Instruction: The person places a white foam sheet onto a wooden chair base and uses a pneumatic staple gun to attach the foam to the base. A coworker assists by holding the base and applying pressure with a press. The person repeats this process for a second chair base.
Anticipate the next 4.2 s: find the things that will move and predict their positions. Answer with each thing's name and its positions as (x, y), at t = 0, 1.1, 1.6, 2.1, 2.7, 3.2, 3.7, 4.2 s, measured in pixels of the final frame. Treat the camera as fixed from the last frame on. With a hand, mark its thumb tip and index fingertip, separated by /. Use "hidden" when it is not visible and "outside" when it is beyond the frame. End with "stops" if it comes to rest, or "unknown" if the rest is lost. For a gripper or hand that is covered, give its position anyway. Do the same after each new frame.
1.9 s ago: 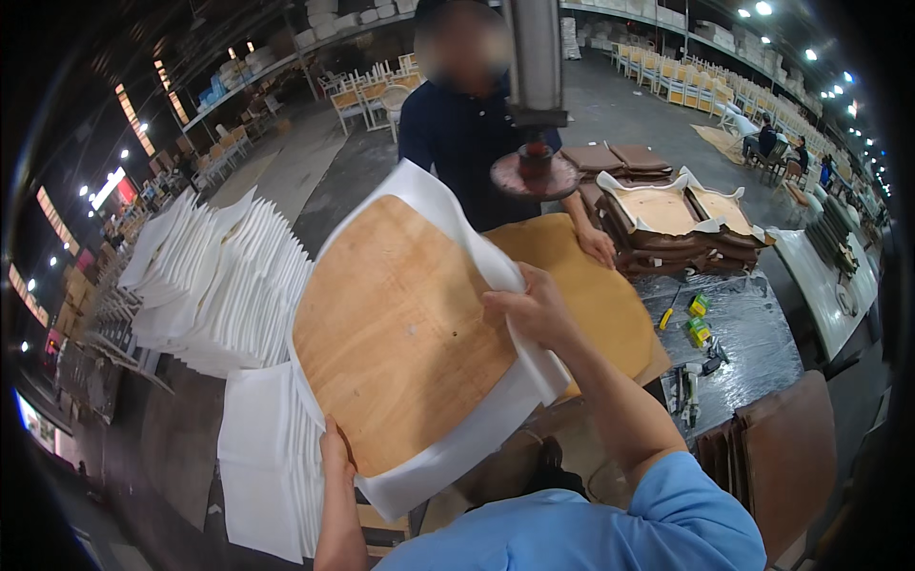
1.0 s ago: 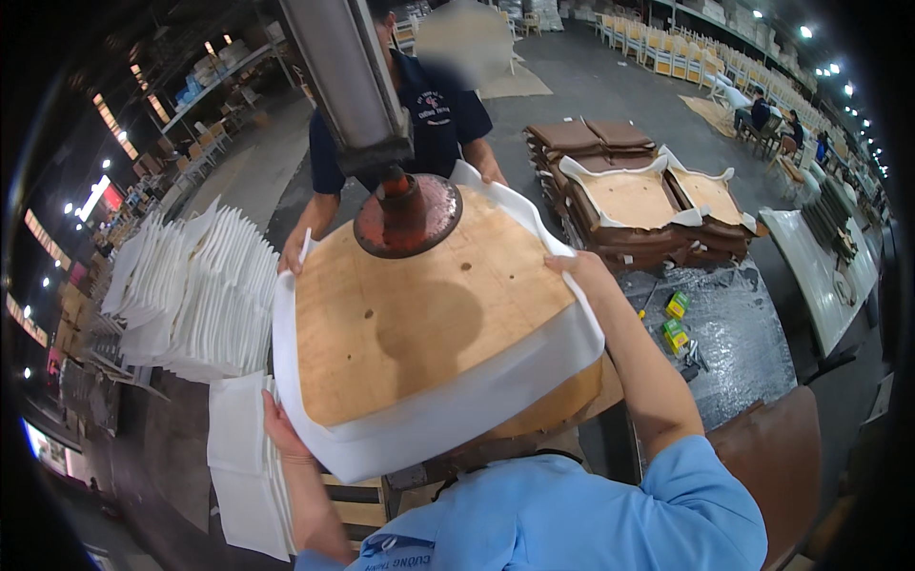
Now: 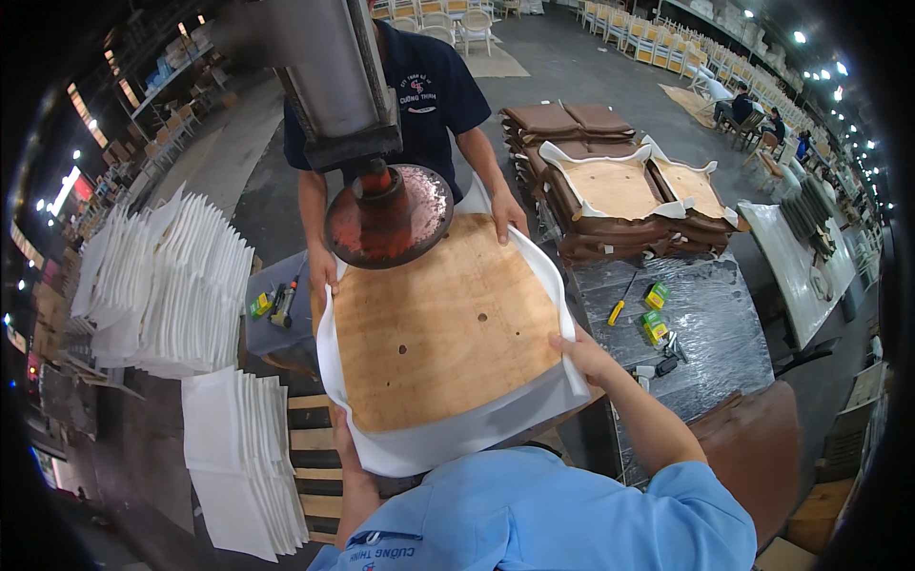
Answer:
white foam sheet: (469, 428) (461, 453) (463, 450) (489, 430) (455, 447) (470, 450) (492, 441) (496, 453)
brown leather seat cover with tan backing: (567, 427) (567, 427) hidden hidden hidden hidden hidden (561, 242)
left hand: (337, 402)/(358, 385) (365, 420)/(350, 406) (331, 395)/(326, 394) (356, 389)/(352, 371) (337, 363)/(336, 350) (357, 364)/(347, 344) (548, 299)/(544, 284) (546, 303)/(537, 294)
right hand: (547, 335)/(547, 321) (539, 356)/(568, 346) (548, 356)/(571, 340) (546, 354)/(567, 339) (535, 286)/(537, 286) (541, 290)/(544, 286) (548, 288)/(549, 293) (554, 288)/(556, 293)

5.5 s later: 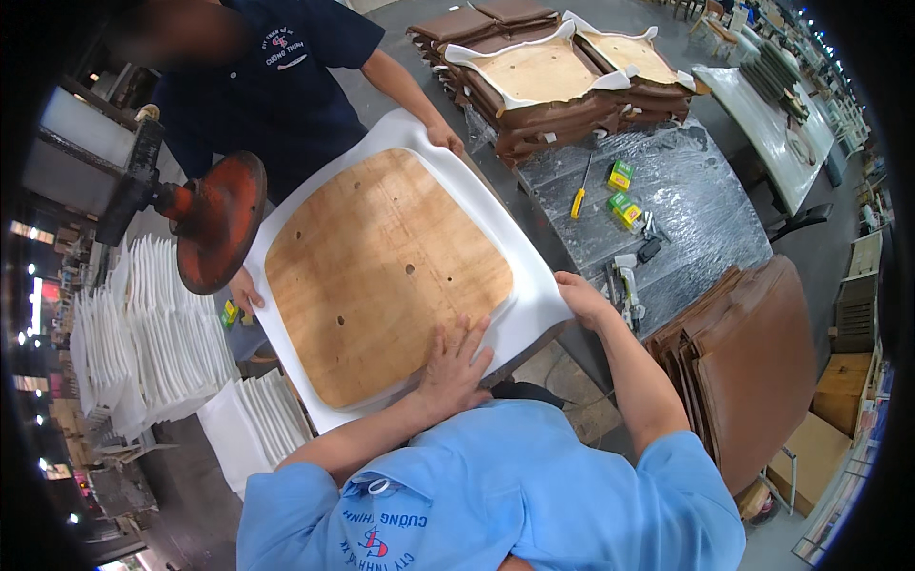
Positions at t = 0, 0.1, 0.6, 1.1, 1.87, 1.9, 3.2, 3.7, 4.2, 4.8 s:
white foam sheet: (526, 311) (522, 308) (497, 304) (497, 304) (479, 378) (478, 381) (487, 356) (478, 361) (472, 372) (464, 375)
left hand: (486, 366)/(486, 344) (475, 358)/(474, 342) (463, 326)/(462, 326) (309, 382)/(314, 378) (310, 384)/(316, 394) (310, 386)/(316, 396) (315, 377)/(306, 367) (324, 372)/(308, 364) (315, 393)/(319, 392) (318, 395)/(319, 395)
right hand: (542, 286)/(540, 288) (538, 291)/(534, 291) (541, 306)/(530, 308) (527, 221)/(520, 228) (500, 226)/(506, 229) (495, 229)/(503, 230) (495, 226)/(501, 227) (493, 228)/(497, 227) (516, 219)/(516, 221) (516, 221)/(516, 223)

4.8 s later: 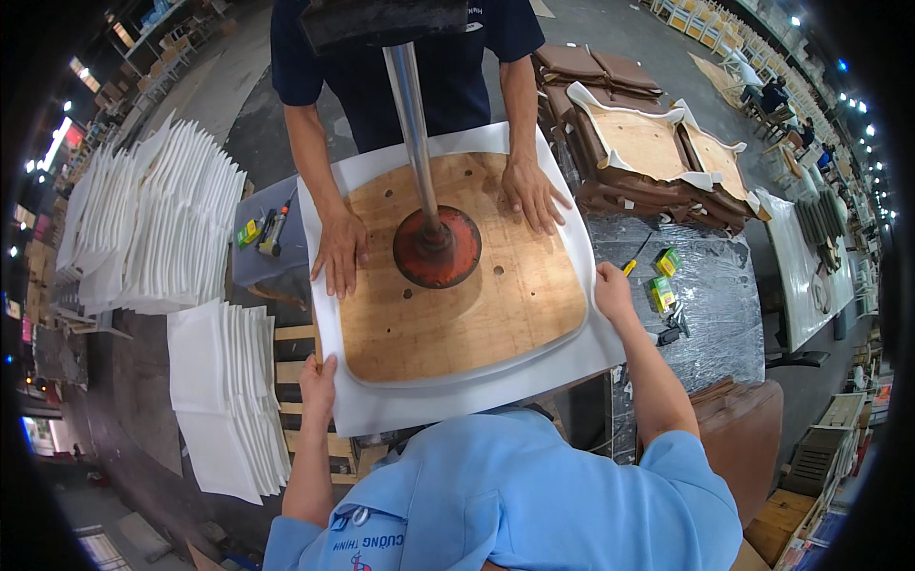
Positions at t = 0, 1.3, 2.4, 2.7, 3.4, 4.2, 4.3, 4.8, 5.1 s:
white foam sheet: (479, 388) (465, 367) stops
brown leather seat cover with tan backing: hidden (482, 380) (482, 380) (482, 380) (446, 376) (438, 381) (438, 380) (506, 371) (507, 370)
left hand: (334, 354)/(333, 354) (461, 341)/(453, 339) (445, 357)/(441, 369) (389, 382)/(407, 393) (396, 359)/(412, 376) (400, 369)/(408, 400) (395, 369)/(407, 399) (491, 370)/(516, 398) (489, 361)/(511, 379)
right hand: (593, 269)/(591, 271) (488, 322)/(491, 311) (519, 306)/(519, 312) (509, 387)/(498, 402) (465, 357)/(442, 389) (466, 371)/(470, 399) (465, 370)/(463, 395) (545, 349)/(524, 373) (522, 347)/(522, 381)

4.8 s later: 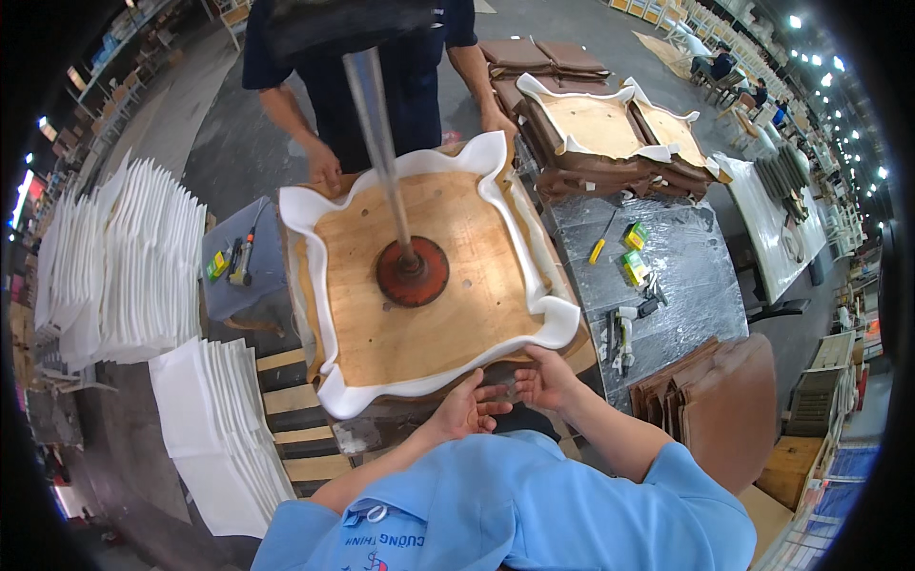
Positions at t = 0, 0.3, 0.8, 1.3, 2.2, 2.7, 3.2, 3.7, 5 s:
white foam sheet: (450, 374) (450, 374) (450, 374) (450, 374) (450, 374) (436, 363) (507, 315) (503, 321) (517, 307)
brown leather seat cover with tan backing: (493, 365) (494, 364) (503, 360) (490, 384) (506, 368) (520, 345) (509, 332) (504, 337) (516, 324)
gray pneumatic staple gun: (620, 335) (620, 335) (620, 335) (625, 325) (634, 334) (572, 394) (553, 357) (556, 350) (563, 341)
left hand: (478, 367)/(508, 390) (475, 359)/(500, 372) (474, 358)/(492, 386) (431, 387)/(462, 402) (503, 396)/(494, 376) (502, 354)/(494, 350) (501, 331)/(491, 330) (493, 347)/(483, 340) (507, 323)/(498, 322)
right hand: (528, 338)/(511, 365) (505, 339)/(511, 373) (515, 347)/(531, 375) (618, 322)/(615, 325) (630, 329)/(636, 323) (558, 407)/(563, 376) (534, 366)/(538, 343) (535, 359)/(542, 346) (541, 352)/(544, 341)

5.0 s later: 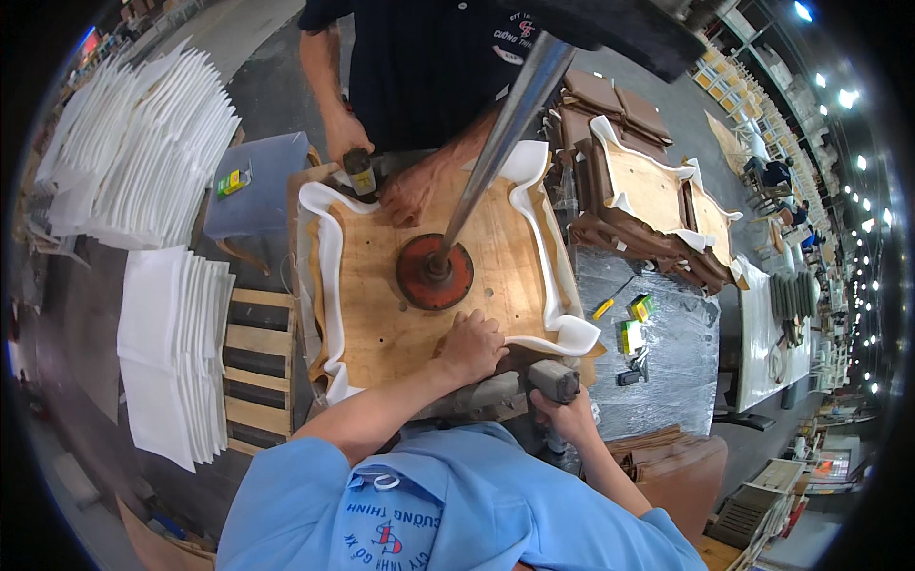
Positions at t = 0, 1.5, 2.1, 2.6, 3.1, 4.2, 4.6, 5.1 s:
white foam sheet: (522, 341) (407, 396) (409, 398) (505, 340) (436, 363) (450, 365) (452, 362) (457, 361)
brown leather seat cover with tan backing: (515, 357) (503, 377) (504, 375) (470, 371) (448, 374) (448, 380) (442, 378) (440, 385)
gray pneumatic staple gun: (552, 388) (538, 351) (535, 349) (534, 383) (525, 384) (527, 391) (467, 392) (465, 386)
left hand: (506, 354)/(497, 349) (502, 347)/(495, 345) (502, 348)/(495, 346) (460, 342)/(455, 342) (416, 398)/(408, 380) (430, 379)/(421, 375) (433, 371)/(426, 370) (438, 368)/(431, 365)
right hand: (531, 394)/(537, 383) (517, 357)/(526, 361) (512, 356)/(522, 356) (510, 389)/(519, 383) (506, 395)/(517, 365) (502, 394)/(522, 375) (442, 394)/(454, 380) (441, 390)/(451, 386)

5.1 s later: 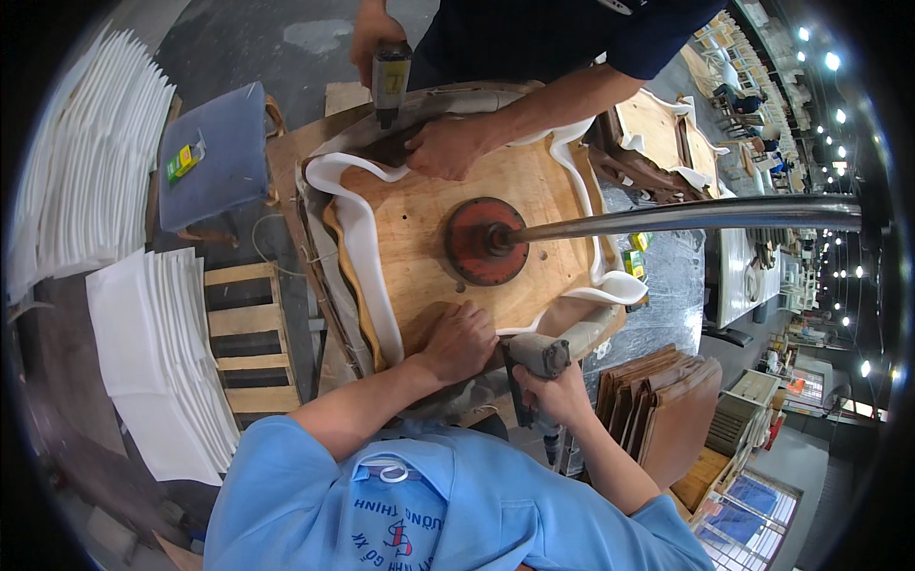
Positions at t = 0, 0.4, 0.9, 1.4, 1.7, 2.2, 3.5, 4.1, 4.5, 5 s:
white foam sheet: (512, 330) (519, 332) (583, 285) (578, 290) (577, 289) (613, 284) (594, 293) stops
brown leather seat cover with tan backing: (497, 357) (492, 374) (556, 311) (549, 319) (546, 323) (548, 327) (541, 334) stops
gray pneumatic staple gun: (536, 361) (531, 362) (592, 367) (593, 330) (589, 319) (580, 314) (576, 324) (571, 329) (577, 329) (566, 335)
left hand: (496, 342)/(486, 339) (499, 339)/(488, 339) (540, 319)/(529, 308) (541, 317)/(533, 303) (545, 307)/(542, 294) (544, 308)/(544, 284) (537, 327)/(529, 321) (536, 317)/(531, 314) (529, 327)/(525, 310) (529, 324)/(527, 317)
right hand: (515, 371)/(518, 362) (510, 371)/(515, 357) (572, 366)/(576, 359) (576, 335)/(578, 323) (576, 329)/(577, 318) (565, 328)/(569, 315) (559, 335)/(562, 319) (556, 342)/(560, 316) (560, 343)/(563, 323) (551, 351)/(554, 330)

